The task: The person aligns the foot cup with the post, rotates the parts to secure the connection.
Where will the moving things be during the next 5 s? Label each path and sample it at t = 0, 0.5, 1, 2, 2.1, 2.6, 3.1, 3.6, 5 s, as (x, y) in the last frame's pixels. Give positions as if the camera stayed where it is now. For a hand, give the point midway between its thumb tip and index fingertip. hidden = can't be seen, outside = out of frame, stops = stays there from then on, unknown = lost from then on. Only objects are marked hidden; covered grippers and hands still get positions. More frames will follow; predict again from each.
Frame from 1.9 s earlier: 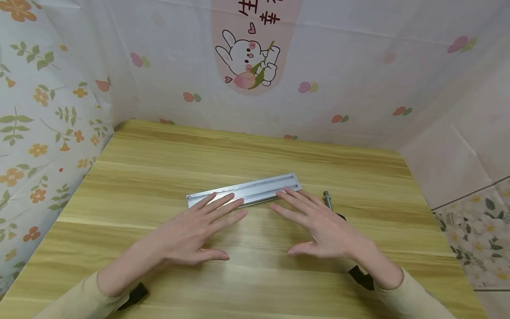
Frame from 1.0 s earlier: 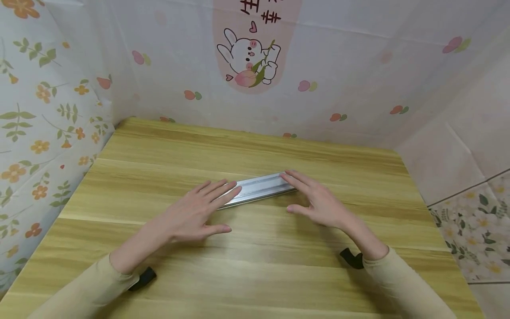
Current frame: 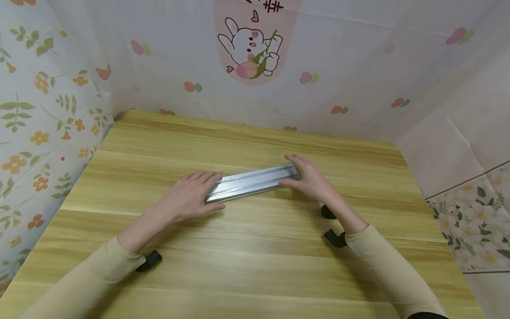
silver aluminum profile post: (247, 183) (247, 183) (248, 183) (254, 176) (255, 175) (268, 167) (274, 163) (281, 158) (285, 146)
left hand: (225, 190) (221, 192) (219, 192) (221, 188) (222, 188) (230, 184) (240, 184) (248, 187) (264, 184)
right hand: (285, 169) (286, 173) (287, 175) (294, 165) (295, 163) (306, 151) (310, 135) (319, 119) (306, 99)

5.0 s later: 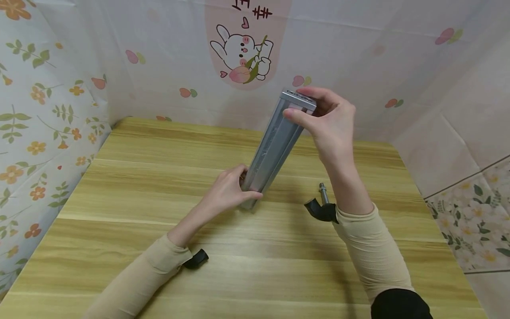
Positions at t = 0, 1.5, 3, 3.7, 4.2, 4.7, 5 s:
left hand: (259, 187) (264, 180) (264, 172) (268, 145) (271, 136) (272, 140) (271, 142)
right hand: (295, 101) (275, 114) (300, 126) (325, 158) (330, 174) (332, 190) (330, 193)

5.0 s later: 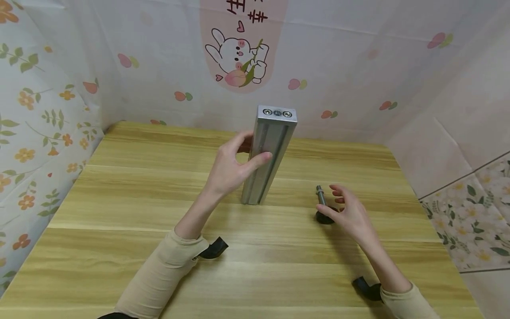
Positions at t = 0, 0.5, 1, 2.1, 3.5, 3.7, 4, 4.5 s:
black foot cup with threaded stem: (324, 206) (324, 207) (325, 206) (336, 198) (343, 158) (345, 148) (350, 126) (354, 106)
right hand: (327, 196) (326, 202) (324, 209) (336, 199) (352, 150) (357, 136) (366, 112) (377, 89)

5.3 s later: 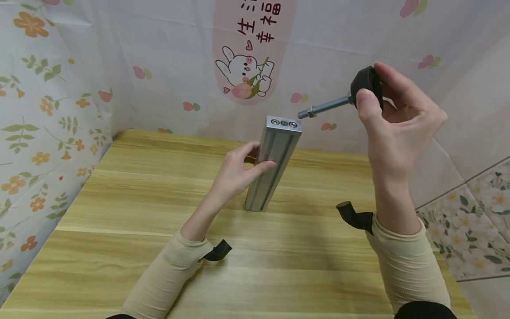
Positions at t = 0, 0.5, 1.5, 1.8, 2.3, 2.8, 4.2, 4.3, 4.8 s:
black foot cup with threaded stem: (351, 97) (332, 96) (313, 84) (304, 83) stops
right hand: (374, 79) (353, 74) (323, 61) (309, 56) (303, 52) (310, 56) stops

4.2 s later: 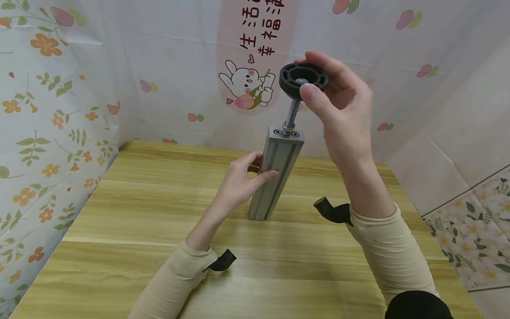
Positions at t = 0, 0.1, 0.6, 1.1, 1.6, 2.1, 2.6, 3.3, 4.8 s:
right hand: (308, 70) (308, 70) (307, 71) (312, 74) (319, 75) (318, 80) (328, 77) (318, 68) (311, 77)

